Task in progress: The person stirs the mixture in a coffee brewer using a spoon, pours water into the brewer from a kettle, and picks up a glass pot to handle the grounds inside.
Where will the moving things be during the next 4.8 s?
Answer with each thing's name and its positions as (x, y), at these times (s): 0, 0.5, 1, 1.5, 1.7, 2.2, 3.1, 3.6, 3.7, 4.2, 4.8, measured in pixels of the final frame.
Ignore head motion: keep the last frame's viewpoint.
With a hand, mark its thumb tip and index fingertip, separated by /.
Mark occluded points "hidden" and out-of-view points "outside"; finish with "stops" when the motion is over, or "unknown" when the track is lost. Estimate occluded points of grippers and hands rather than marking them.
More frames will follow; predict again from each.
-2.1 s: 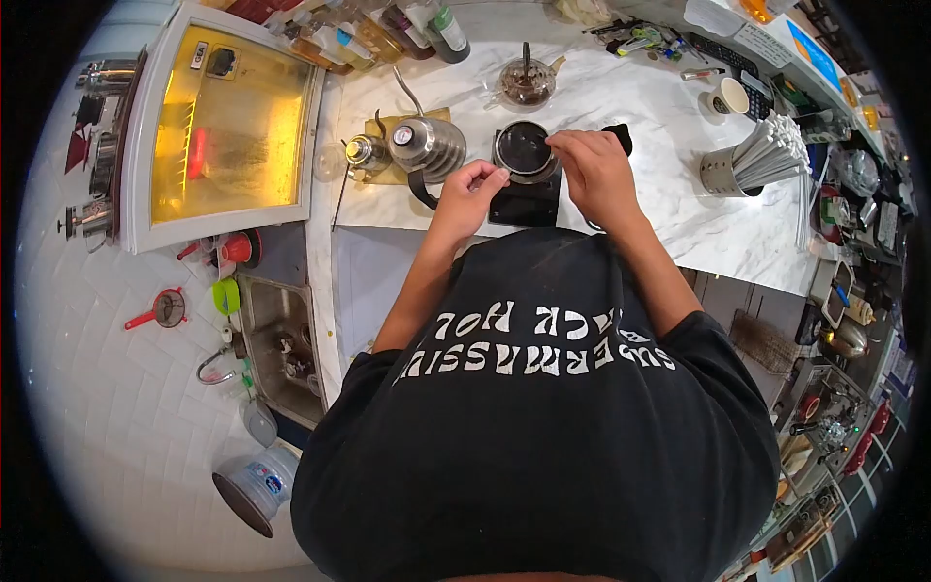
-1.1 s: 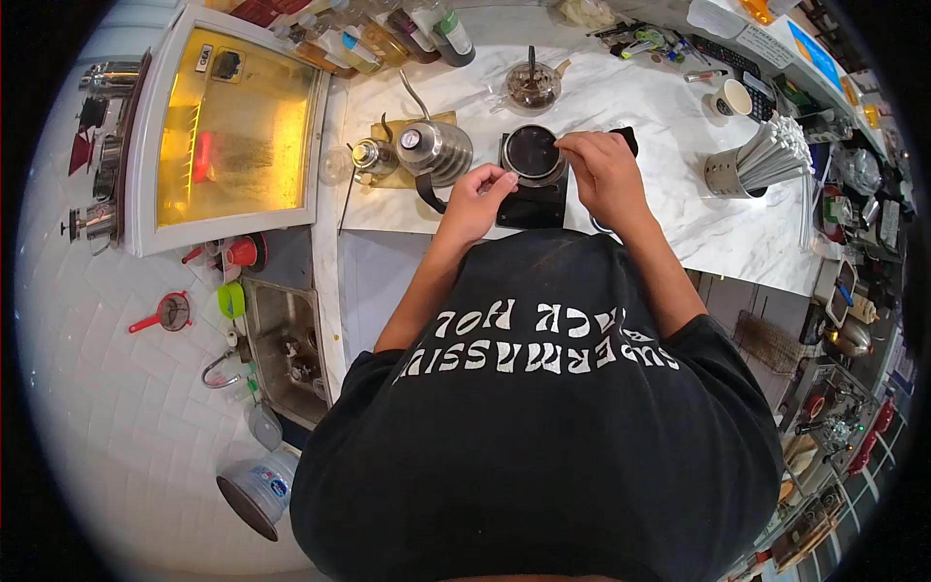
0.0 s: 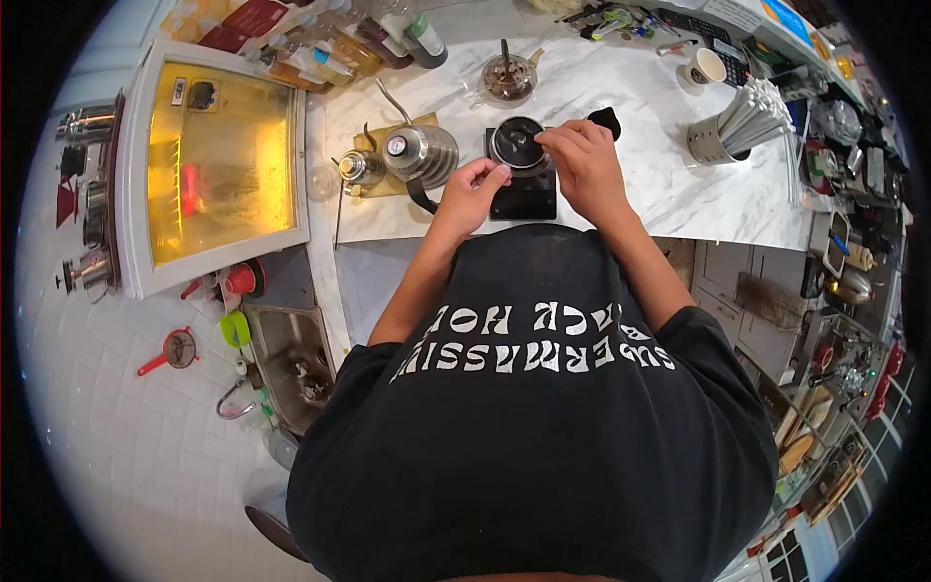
black spoon: (529, 138) (530, 136) (533, 134) (531, 140) (535, 143) (621, 111) (611, 115) stops
glass pot with coffee grounds: (509, 77) (509, 77) (509, 77) (509, 77) (509, 77) (509, 77) (509, 77) (505, 78) (502, 78) (461, 71) (433, 176)
metal spoon: (505, 58) (505, 58) (505, 58) (505, 58) (505, 58) (505, 58) (505, 58) (502, 58) (501, 57) (436, 53) (450, 188)
left hand: (503, 169)/(508, 179) (505, 169)/(506, 179) (508, 171)/(507, 183) (506, 172)/(506, 183) (500, 173)/(501, 178) (466, 150)/(468, 145) (485, 90)/(469, 85) (486, 89)/(479, 101) (481, 88)/(477, 100) (432, 94)/(442, 104) (399, 206)/(404, 212)
right hand: (552, 153)/(542, 141) (551, 149)/(539, 134) (553, 150)/(542, 134) (548, 151)/(540, 141) (554, 159)/(546, 147) (649, 127)/(652, 114) (613, 120)/(620, 108) (617, 104)/(626, 90) (617, 99)/(627, 85) (634, 133)/(642, 118) (476, 210)/(479, 172)

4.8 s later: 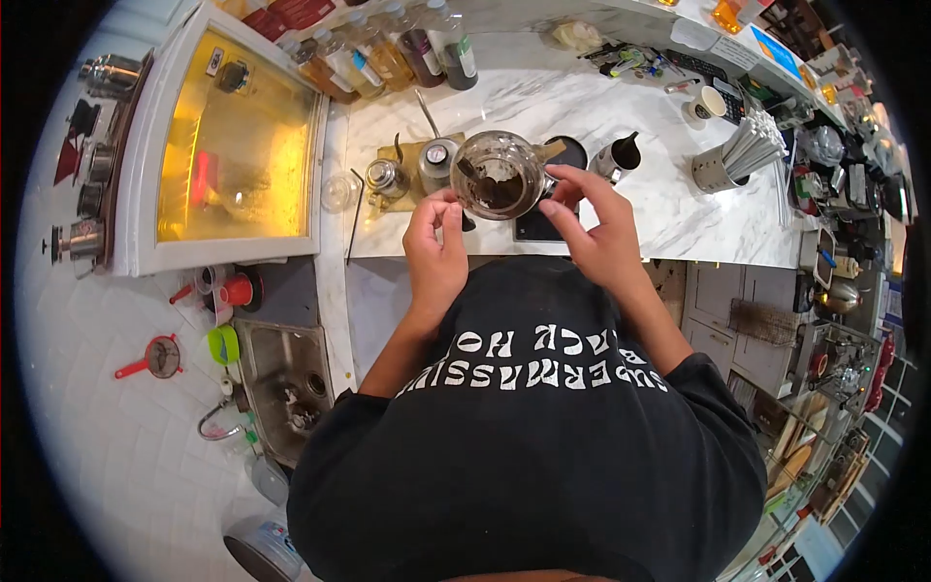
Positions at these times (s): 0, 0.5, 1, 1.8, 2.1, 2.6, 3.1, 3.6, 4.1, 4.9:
glass pot with coffee grounds: (498, 175) (533, 180) (564, 166) (567, 129) (566, 107) (587, 97) (587, 103) (586, 109) (562, 106) (521, 113)
metal spoon: (535, 178) (555, 214) (611, 197) (621, 143) (620, 123) (636, 119) (638, 120) (634, 128) (638, 118) (622, 145)
left hand: (453, 204)/(456, 212) (493, 216)/(486, 224) (517, 203)/(512, 212) (522, 172)/(514, 176) (520, 150)/(514, 154) (541, 134)/(530, 140) (542, 142)/(531, 147) (547, 146)/(531, 152) (525, 145)/(517, 152) (484, 154)/(486, 163)
right hand: (545, 208)/(551, 170) (538, 240)/(529, 204) (605, 212)/(602, 197) (613, 170)/(611, 152) (612, 150)/(609, 135) (624, 147)/(623, 131) (624, 148)/(623, 131) (616, 149)/(608, 137) (648, 128)/(634, 117) (621, 170)/(616, 156)

